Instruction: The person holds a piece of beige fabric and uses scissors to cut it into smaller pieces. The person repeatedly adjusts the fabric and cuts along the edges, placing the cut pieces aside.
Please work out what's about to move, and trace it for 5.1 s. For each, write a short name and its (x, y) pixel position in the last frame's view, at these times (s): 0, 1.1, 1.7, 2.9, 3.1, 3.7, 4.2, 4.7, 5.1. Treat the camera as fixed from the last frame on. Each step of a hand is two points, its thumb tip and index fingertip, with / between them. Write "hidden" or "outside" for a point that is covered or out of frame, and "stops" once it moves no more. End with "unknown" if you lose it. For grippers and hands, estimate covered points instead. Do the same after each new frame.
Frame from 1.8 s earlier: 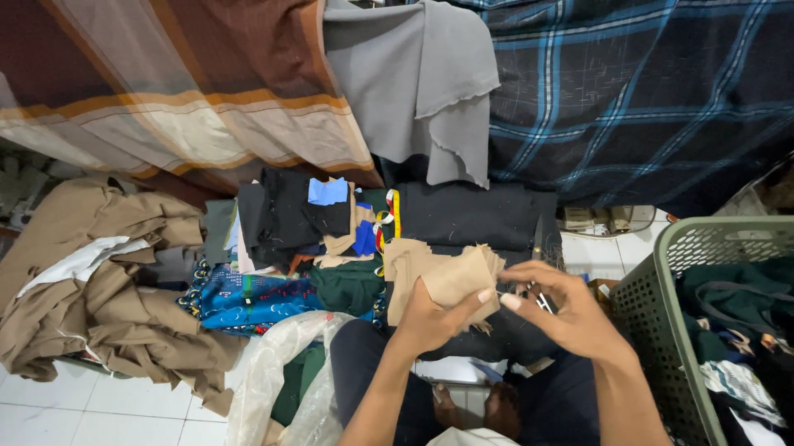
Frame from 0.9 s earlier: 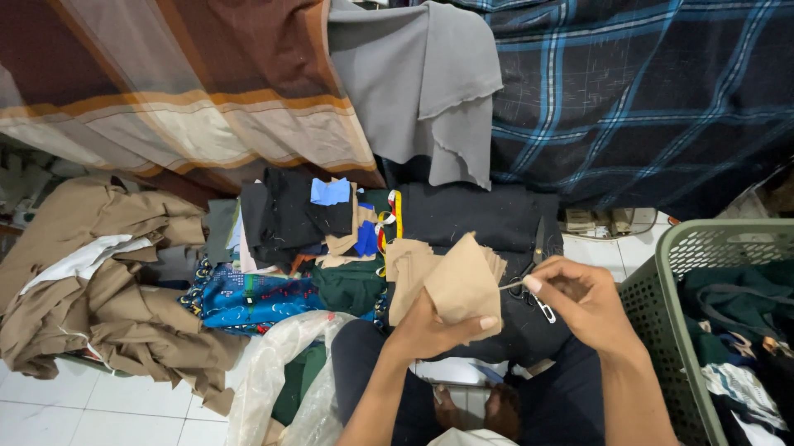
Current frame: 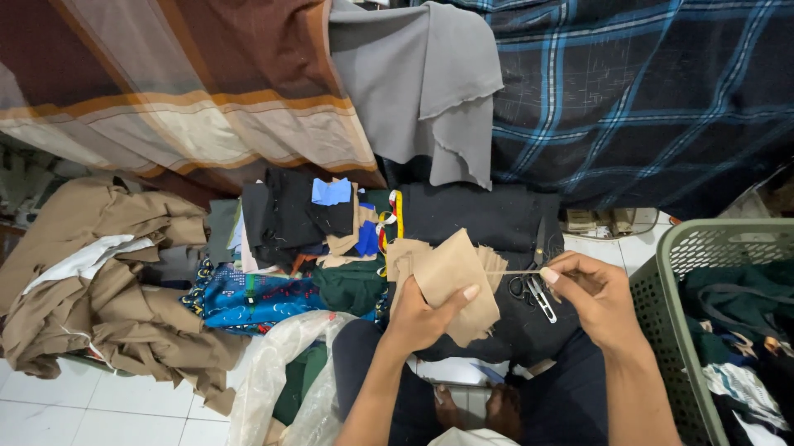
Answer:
beige fabric strip: (454, 276) (464, 268) (463, 272) (450, 265) (450, 266) (443, 250) (443, 258) (451, 243) (436, 235)
left hand: (472, 298)/(468, 273) (472, 294)/(473, 276) (477, 318)/(479, 286) (477, 299)/(469, 262) (467, 293)/(468, 275) (466, 276)/(451, 248) (462, 282)/(455, 260) (469, 254)/(460, 239) (438, 188)/(428, 184)
right hand: (545, 278)/(542, 279) (509, 304)/(504, 312) (546, 278)/(541, 283) (574, 252)/(570, 261) (570, 254)/(566, 263) (580, 256)/(577, 261) (584, 257)/(577, 260) (481, 324)/(470, 299) (483, 325)/(484, 321)

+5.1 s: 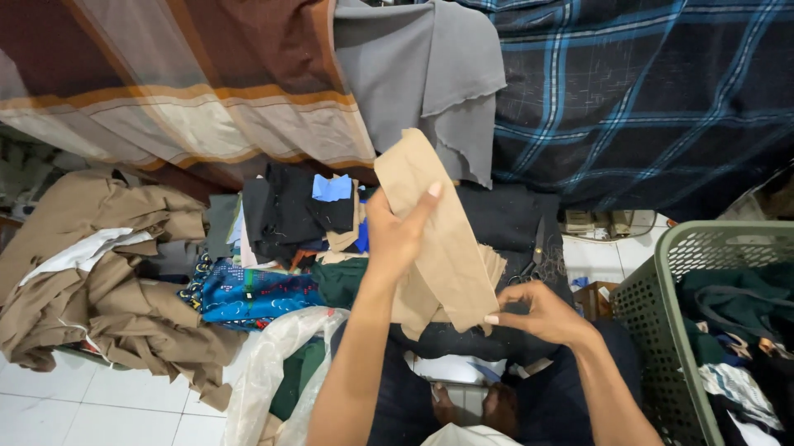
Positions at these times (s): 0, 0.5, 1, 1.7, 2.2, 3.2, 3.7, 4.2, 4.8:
beige fabric strip: (439, 233) (456, 262) (476, 286) (471, 311) (457, 279) (449, 255) (431, 241) (415, 225) (445, 240)
left hand: (443, 185)/(432, 182) (406, 164)/(416, 174) (450, 243)/(451, 281) (478, 288)/(480, 298) (452, 268)/(457, 274) (429, 241)/(425, 260) (426, 230)/(416, 251) (412, 203)/(404, 227) (458, 223)/(449, 222)
right hand: (483, 324)/(485, 320) (490, 320)/(487, 313) (498, 278)/(493, 261) (497, 275)/(498, 261) (530, 270)/(532, 256) (537, 298)/(539, 294) (536, 306)/(538, 303) (547, 317)/(546, 313) (510, 300)/(496, 278)

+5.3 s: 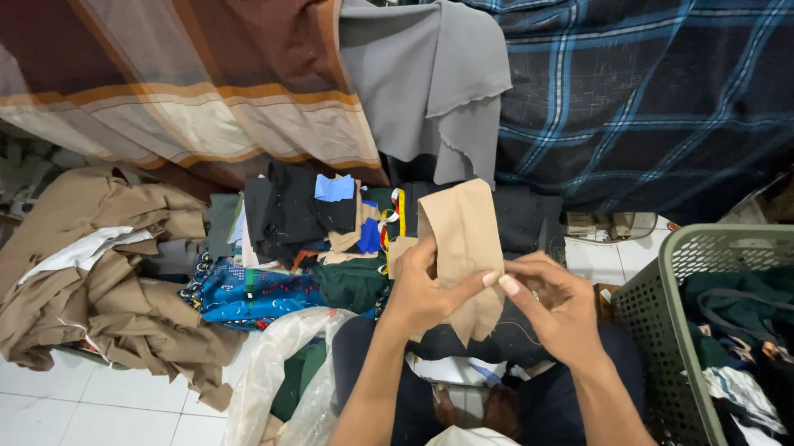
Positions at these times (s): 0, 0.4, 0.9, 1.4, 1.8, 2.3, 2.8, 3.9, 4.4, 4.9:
beige fabric strip: (468, 250) (471, 263) (481, 272) (478, 259) (476, 254) (474, 270) (486, 321) (489, 327) (501, 332) (500, 322)
left hand: (492, 276)/(471, 253) (491, 296)/(479, 260) (502, 308)/(492, 271) (499, 275)/(485, 277) (498, 262)/(481, 282) (485, 286)/(484, 289) (493, 335)/(462, 348) (491, 340)/(503, 295) (481, 341)/(508, 337) (496, 295)/(504, 302)
right hand: (506, 284)/(498, 269) (508, 282)/(502, 282) (528, 270)/(520, 249) (504, 288)/(498, 290) (524, 270)/(517, 273) (566, 231)/(561, 255) (591, 216)/(583, 232) (530, 258)/(498, 296) (505, 292)/(504, 309) (514, 311)/(546, 337)

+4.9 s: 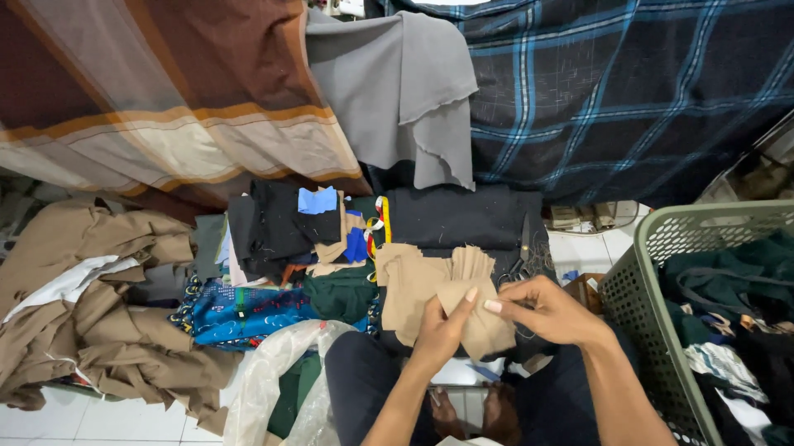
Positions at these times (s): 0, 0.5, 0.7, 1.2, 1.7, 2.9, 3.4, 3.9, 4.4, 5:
beige fabric strip: (479, 317) (470, 302) (467, 300) (463, 295) (462, 292) (459, 288) (457, 281) (484, 313) (460, 312) (449, 292)
left hand: (473, 291)/(482, 297) (474, 292)/(474, 293) (476, 283)/(476, 289) (476, 285)/(476, 289) (476, 291)/(478, 287) (479, 311)/(474, 284) (468, 303)/(466, 288) (494, 330)/(485, 334) (451, 308)/(459, 253) (461, 307)/(453, 272)
right hand: (490, 304)/(523, 327) (497, 299)/(498, 324) (500, 292)/(495, 321) (504, 273)/(499, 303) (496, 288)/(484, 287) (521, 265)/(518, 267) (530, 259)/(527, 261) (530, 245)/(524, 257) (530, 257)/(527, 271) (545, 250)/(539, 254)

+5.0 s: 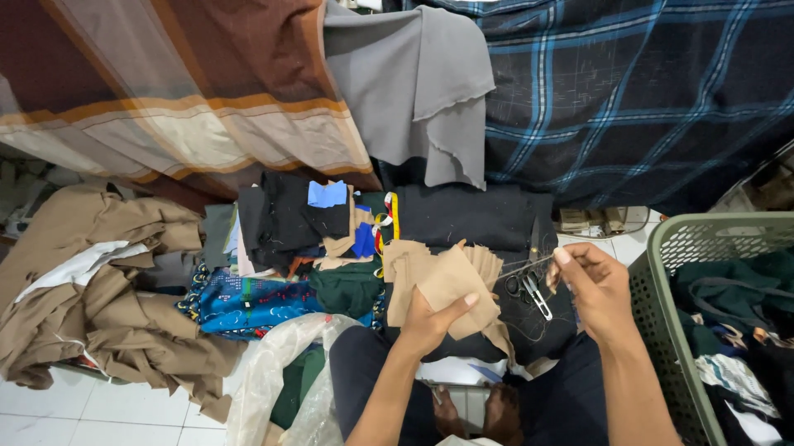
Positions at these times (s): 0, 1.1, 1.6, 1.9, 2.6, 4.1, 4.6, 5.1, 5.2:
beige fabric strip: (458, 291) (448, 290) (446, 279) (451, 269) (460, 266) (466, 284) (482, 304) (493, 291) (493, 290)
left hand: (469, 306)/(463, 271) (463, 316)/(465, 282) (463, 304)/(460, 271) (466, 282)/(462, 250) (442, 198)/(407, 215) (480, 297)/(473, 275) (456, 274)/(449, 305) (455, 314)/(462, 331) (465, 318)/(471, 333)
right hand: (557, 253)/(551, 257) (572, 232)/(569, 237) (542, 261)/(558, 235) (497, 321)/(489, 287) (485, 324)/(474, 339) (497, 321)/(490, 325) (503, 293)/(497, 294) (516, 260)/(506, 267) (518, 259)/(509, 267)

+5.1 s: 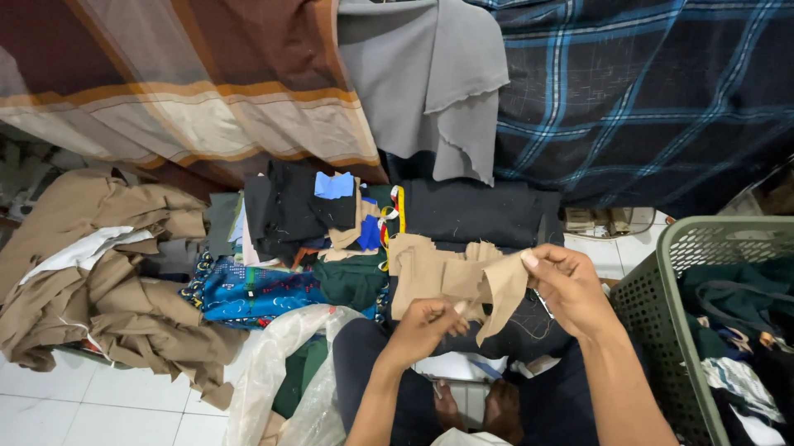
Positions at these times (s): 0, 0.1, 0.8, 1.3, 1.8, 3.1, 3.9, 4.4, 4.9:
beige fabric strip: (501, 287) (501, 287) (538, 273) (536, 266) (507, 302) (488, 317) (490, 324) (469, 303) (482, 283)
left hand: (461, 310)/(468, 327) (472, 314)/(477, 329) (490, 274)/(492, 268) (466, 276)/(474, 277) (466, 290)/(510, 304) (490, 287)/(495, 286) (471, 277)/(474, 281) (480, 285)/(462, 254) (488, 297)/(461, 256)
right hand: (526, 258)/(515, 264) (528, 256)/(518, 264) (531, 249)/(521, 246) (540, 249)/(528, 244) (525, 281)/(522, 287) (502, 300)/(492, 299) (505, 302)/(497, 297) (485, 338)/(485, 349) (509, 315)/(504, 301)

